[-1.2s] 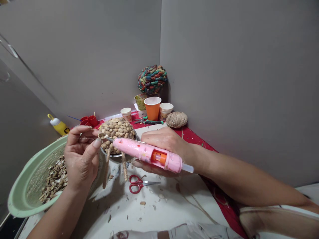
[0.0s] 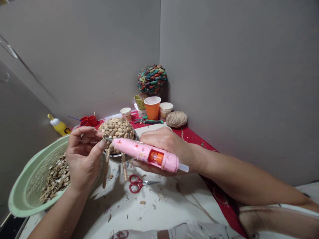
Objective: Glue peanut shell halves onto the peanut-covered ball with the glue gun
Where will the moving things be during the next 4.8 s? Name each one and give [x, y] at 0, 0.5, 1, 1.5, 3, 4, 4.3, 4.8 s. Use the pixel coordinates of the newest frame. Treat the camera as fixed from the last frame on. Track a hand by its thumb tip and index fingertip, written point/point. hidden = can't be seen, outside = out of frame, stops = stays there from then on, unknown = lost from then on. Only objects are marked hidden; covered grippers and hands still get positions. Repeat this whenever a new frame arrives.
pink hot glue gun: [145, 153] [145, 154] [145, 152] [149, 112] [142, 120] stops
peanut shell half: [106, 137] [104, 136] [101, 136] [85, 143] hidden hidden hidden hidden
left hand: [106, 141]/[91, 131] [105, 140]/[90, 130] [101, 139]/[87, 130] [81, 145]/[69, 132] [110, 136]/[111, 139] [106, 135]/[103, 117] [109, 135]/[107, 118] [106, 128]/[102, 118]
right hand: [130, 164]/[145, 156] [133, 162]/[146, 155] [134, 161]/[147, 154] [137, 121]/[133, 114] [133, 125]/[130, 123] [133, 126]/[132, 126] [132, 127]/[131, 127] [133, 125]/[134, 126]

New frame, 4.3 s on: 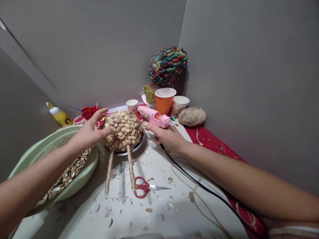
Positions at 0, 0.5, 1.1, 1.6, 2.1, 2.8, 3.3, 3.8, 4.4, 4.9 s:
pink hot glue gun: [154, 116] [155, 115] [175, 108] [169, 111] [167, 112] [163, 133] [164, 122] [168, 124] [160, 131] [163, 111]
peanut shell half: hidden hidden hidden hidden hidden [111, 142] [139, 144] [135, 149] [126, 138] outside
left hand: [112, 130]/[110, 110] [109, 122]/[104, 110] [68, 148]/[68, 146] [70, 146]/[74, 143] [73, 146]/[71, 145] [113, 145]/[111, 139] [140, 146]/[138, 138] [137, 154]/[130, 145] [125, 139]/[120, 134] [26, 117]/[11, 126]
right hand: [141, 123]/[139, 122] [142, 121]/[143, 121] [150, 116]/[162, 113] [147, 123]/[158, 120] [146, 121]/[157, 123] [133, 157]/[139, 150] [138, 147]/[143, 145] [142, 149]/[144, 148] [133, 163]/[138, 155] [149, 133]/[144, 125]

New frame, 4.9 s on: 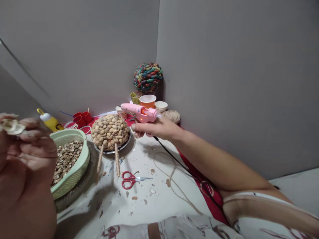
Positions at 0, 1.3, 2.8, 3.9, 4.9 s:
pink hot glue gun: [140, 112] [159, 117] [141, 150] stops
peanut shell half: [13, 127] [80, 126] [97, 134] [99, 133] [95, 132]
left hand: [35, 116]/[22, 123] [82, 129]/[74, 119] [101, 137]/[91, 124] [100, 137]/[91, 124] [95, 136]/[85, 122]
right hand: [130, 129]/[127, 124] [140, 136]/[123, 125] [126, 164]/[141, 152] [126, 161]/[143, 151] [126, 159]/[143, 151]

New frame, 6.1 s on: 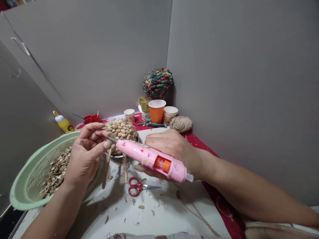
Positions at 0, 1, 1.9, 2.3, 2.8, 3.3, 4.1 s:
pink hot glue gun: [151, 159] [148, 158] [151, 125] [145, 125] stops
peanut shell half: [109, 136] [106, 134] [107, 139] [115, 147] hidden hidden hidden
left hand: [112, 142]/[102, 127] [108, 139]/[97, 126] [107, 144]/[96, 131] [114, 150]/[112, 146] [116, 150]/[117, 150] [118, 148]/[120, 149] unknown
right hand: [137, 168]/[153, 159] [138, 165]/[153, 159] [138, 134]/[150, 140] [135, 131]/[145, 136] [134, 133]/[138, 131] stops

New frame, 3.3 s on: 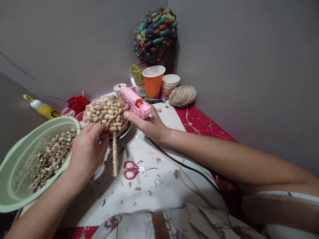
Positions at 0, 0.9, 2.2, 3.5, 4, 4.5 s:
right hand: [121, 114]/[127, 111] [121, 115]/[126, 113] [121, 116]/[126, 114] [121, 118]/[128, 115] stops

